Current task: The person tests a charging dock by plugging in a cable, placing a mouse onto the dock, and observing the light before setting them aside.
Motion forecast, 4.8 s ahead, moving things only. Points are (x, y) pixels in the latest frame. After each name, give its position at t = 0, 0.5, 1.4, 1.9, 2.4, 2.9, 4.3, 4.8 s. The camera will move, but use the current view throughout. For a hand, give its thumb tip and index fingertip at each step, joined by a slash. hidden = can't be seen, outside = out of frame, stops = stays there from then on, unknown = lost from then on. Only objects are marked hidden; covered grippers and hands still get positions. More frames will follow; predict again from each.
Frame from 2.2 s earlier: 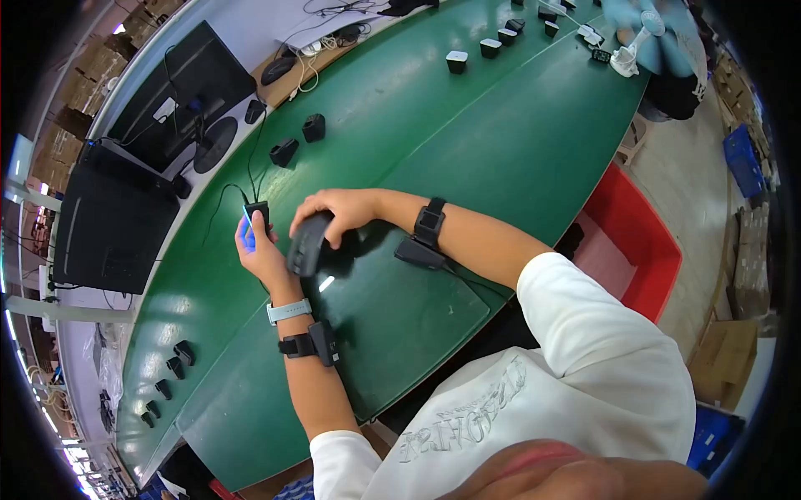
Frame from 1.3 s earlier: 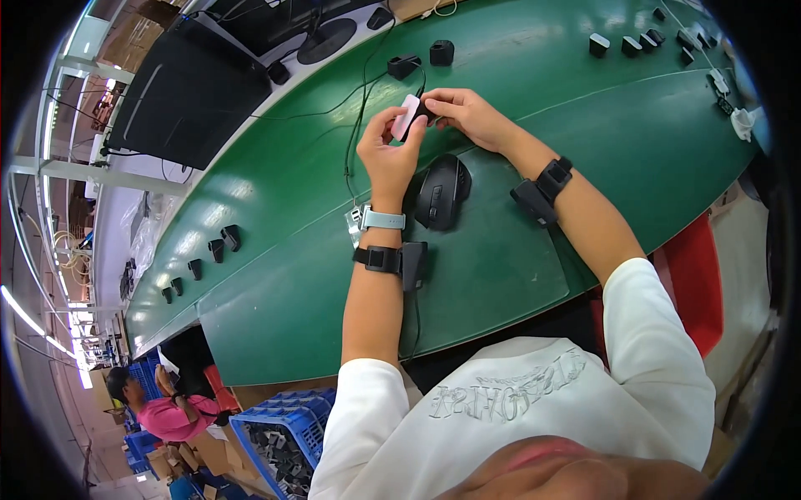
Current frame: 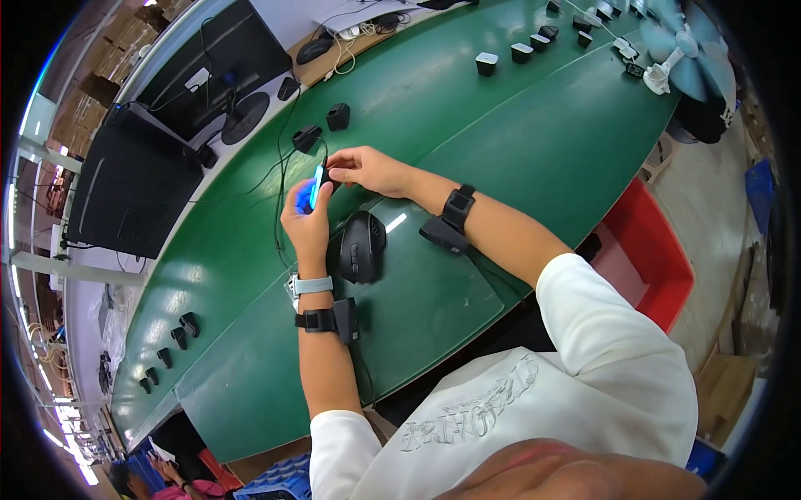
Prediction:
black charging dock with light-up base: (319, 186) (314, 187) (320, 193) (326, 187) (235, 213) (198, 303) stops
black charging dock with light-up base: (307, 137) (307, 137) (307, 137) (307, 137) (307, 137) (307, 137) (248, 152) (319, 195)
thin black charging cable: (317, 140) (317, 140) (339, 136) (343, 132) (387, 94) (357, 120) (321, 154) (310, 158)
left hand: (328, 185)/(316, 183) (336, 179)/(322, 178) (343, 186)/(326, 178) (349, 189)/(330, 178) (250, 209)/(240, 204) (201, 279)/(211, 267) (231, 154)/(240, 148) (297, 188)/(309, 182)
right hand: (329, 174)/(321, 170) (336, 165)/(326, 161) (333, 160)/(340, 172) (339, 153)/(344, 170) (370, 116)/(382, 132) (345, 142)/(362, 153) (335, 175)/(338, 175) (329, 175)/(326, 172)

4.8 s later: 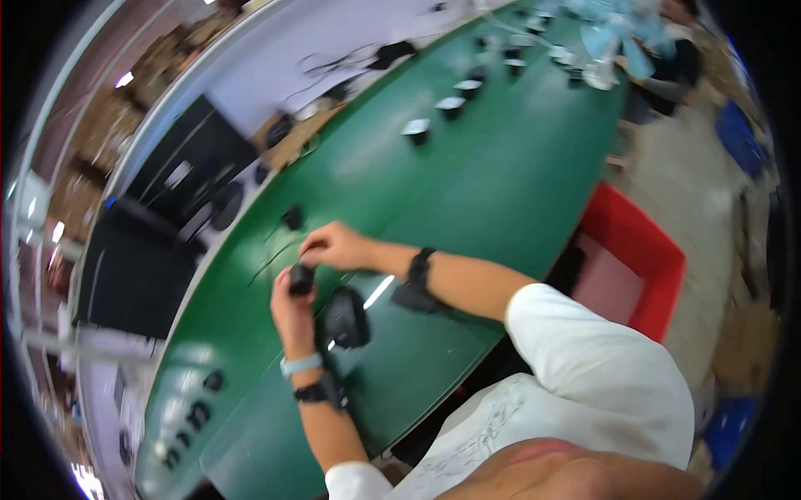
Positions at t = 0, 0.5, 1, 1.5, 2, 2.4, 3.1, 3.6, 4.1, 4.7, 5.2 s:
black computer mouse: (347, 317) (347, 317) (347, 317) (347, 317) (347, 317) (347, 322) (309, 244) (296, 248) (293, 256) (293, 251) (332, 314)
black charging dock with light-up base: (300, 279) (302, 280) (304, 281) (304, 282) (290, 292) (277, 298) (289, 282) (299, 274) (288, 277) (280, 281) (265, 291)
thin black charging cable: (287, 246) (288, 244) (288, 253) (289, 255) (272, 245) (250, 273) (259, 255) (260, 267) (262, 268) (261, 263) (255, 275)
left hand: (280, 276)/(290, 267) (276, 280)/(289, 269) (280, 279)/(291, 275) (285, 278)/(293, 271) (276, 278)/(285, 264) (265, 289)/(275, 272) (299, 270)/(285, 261) (296, 276)/(284, 266) (294, 281)/(289, 267) (288, 277)/(278, 263) (280, 275)/(270, 278)
right hand: (306, 259)/(303, 256) (303, 268)/(304, 262) (305, 274)/(304, 268) (307, 272)/(305, 265) (308, 256)/(300, 240) (367, 318)/(318, 319) (313, 241)/(297, 224) (297, 262)/(294, 234) (298, 285)/(291, 234) (302, 271)/(292, 232) (350, 309)/(320, 310)

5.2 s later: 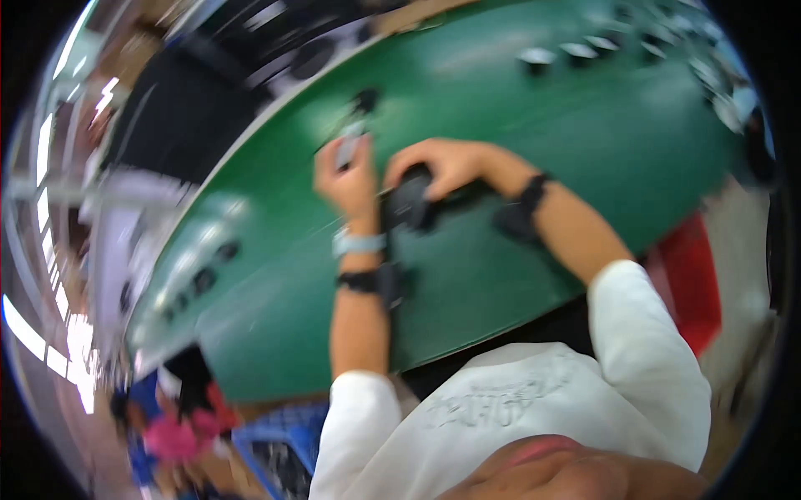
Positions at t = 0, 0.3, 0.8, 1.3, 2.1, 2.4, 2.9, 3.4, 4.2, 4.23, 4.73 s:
black computer mouse: (412, 197) (420, 210) stops
black charging dock with light-up base: (349, 145) (411, 135) (429, 139) (421, 140) (435, 133) (455, 125) (432, 129) (421, 136) (378, 150) (377, 150) (370, 154)
thin black charging cable: (334, 129) (357, 114) (397, 119) (405, 121) (407, 122) (407, 120) (408, 121) (412, 124) (422, 117) (421, 117) (411, 117)
left hand: (364, 137)/(350, 137) (358, 141)/(350, 141) (380, 148)/(373, 146) (389, 149)/(382, 145) (391, 149)/(380, 140) (390, 148)/(381, 139) (392, 146)/(383, 140) (395, 153)/(382, 145) (404, 150)/(389, 139) (404, 150)/(389, 138) (397, 145)/(384, 137)
right hand: (434, 199)/(398, 188) (422, 198)/(390, 195) (392, 139)/(385, 136) (392, 147)/(384, 138) (390, 145)/(379, 132) (388, 142)/(382, 133) (390, 145)/(384, 129) (391, 148)/(388, 133) (404, 142)/(394, 127) (404, 142)/(394, 127) (405, 135)/(393, 123)

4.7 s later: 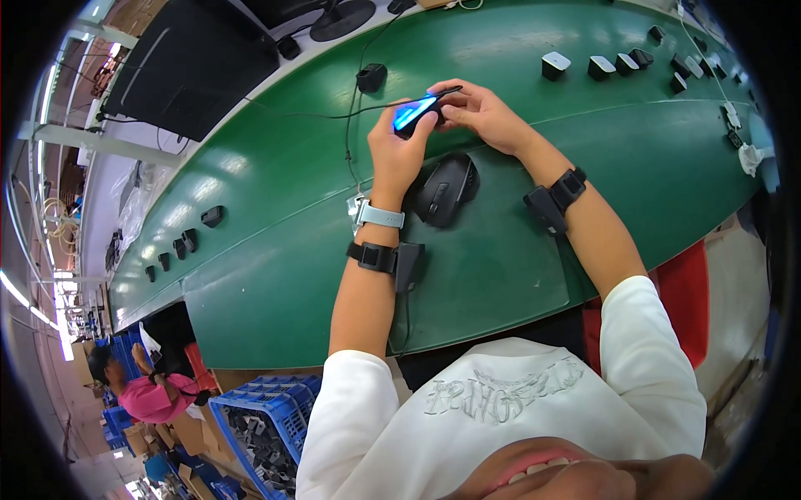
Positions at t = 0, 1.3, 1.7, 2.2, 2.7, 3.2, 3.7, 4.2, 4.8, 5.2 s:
black computer mouse: (447, 189) (447, 189) (447, 189) (447, 189) (447, 189) (447, 189) (447, 189) (447, 189) (444, 155) (449, 86)
black charging dock with light-up base: (417, 115) (281, 146) (273, 193) stops
black charging dock with light-up base: (370, 77) (370, 77) (370, 77) (371, 78) (362, 66) (426, 120) (416, 116) (429, 120) (392, 99) (419, 98)
thin black charging cable: (452, 90) (458, 63) (435, 90) (422, 92) (438, 75) (453, 64) (445, 71) (441, 70) (356, 82) (371, 67)
left hand: (432, 116)/(419, 106) (289, 141)/(277, 147) (326, 75)/(315, 70) (363, 84)/(370, 74) (345, 53)/(350, 58) (413, 96)/(418, 111) (401, 98)/(407, 108) (420, 99)/(429, 114) (368, 94)/(395, 95) (421, 97)/(404, 80)
right hand: (444, 107)/(431, 92) (454, 85)/(454, 95) (451, 106)/(454, 114) (434, 119)/(439, 126) (442, 104)/(442, 108) (450, 92)/(445, 93) (443, 102)/(444, 101) (448, 99)/(451, 85) (474, 152)/(424, 126) (458, 83)/(450, 59)

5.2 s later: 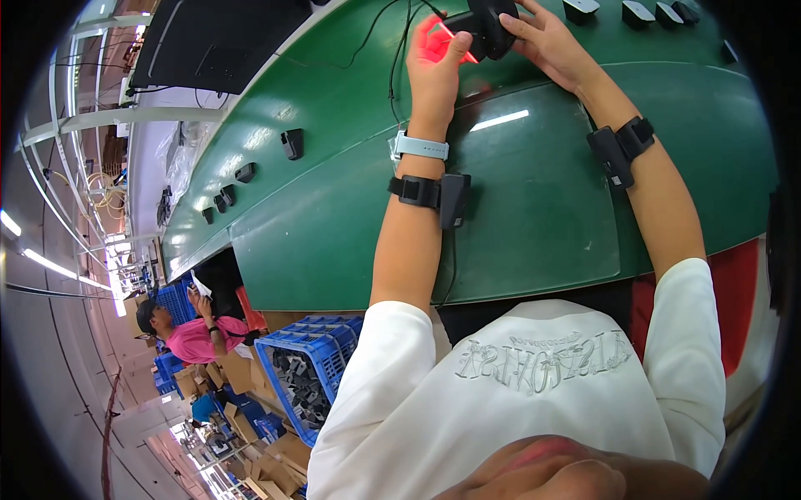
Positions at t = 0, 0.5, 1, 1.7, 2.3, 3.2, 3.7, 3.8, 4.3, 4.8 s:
black computer mouse: (493, 20) (476, 18) (474, 26) (498, 114) (509, 130) stops
black charging dock with light-up base: (462, 34) (463, 44) (453, 50) (445, 36) (481, 45) (482, 42) (480, 42) (479, 43) (476, 44) (465, 47)
thin black charging cable: (403, 2) (416, 32) (411, 31) outside (513, 19) (525, 20) (523, 19) (523, 18) (517, 23) (463, 17)
left hand: (462, 32)/(442, 15) (477, 46)/(468, 23) (475, 49)/(467, 27) (453, 31)/(435, 31) (499, 56)/(478, 33) (490, 55)/(478, 35) (493, 52)/(478, 36) (493, 52)/(478, 36) (489, 56)/(470, 39) (470, 48)/(457, 38)
right hand: (503, 17)/outside (484, 39)/outside (482, 58)/outside (530, 114)/(479, 98) (491, 39)/(483, 40) (504, 25)/(484, 23) (500, 26)/(483, 25) (501, 25)/(484, 23) (498, 32)/(480, 20) (479, 36)/(472, 34)

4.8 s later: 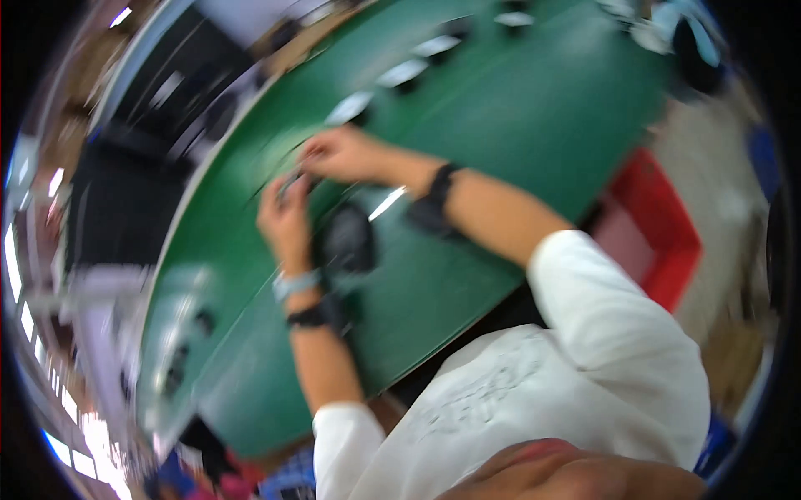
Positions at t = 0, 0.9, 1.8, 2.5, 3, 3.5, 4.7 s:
black computer mouse: (349, 239) (349, 239) (349, 239) (349, 239) (349, 239) (355, 239) (304, 139)
black charging dock with light-up base: (290, 187) (209, 281) (214, 296) stops
black charging dock with light-up base: (350, 110) (350, 110) (323, 94) (294, 181) (296, 183) (270, 191) (289, 177)
thin black charging cable: (290, 154) (290, 157) (299, 173) (304, 126) (290, 138) hidden (255, 154)
left hand: (303, 179)/(293, 173) (210, 270)/(199, 285) (320, 97)/(304, 87) (310, 194)/(283, 173) (314, 193)/(290, 163) (260, 185)/(278, 172) (303, 171)/(280, 160)
right hand: (306, 165)/(303, 163) (311, 176)/(311, 175) (315, 192)/(312, 189) (314, 159)/(313, 160) (313, 170)/(308, 158) (371, 213)/(313, 222) (322, 139)/(310, 119)

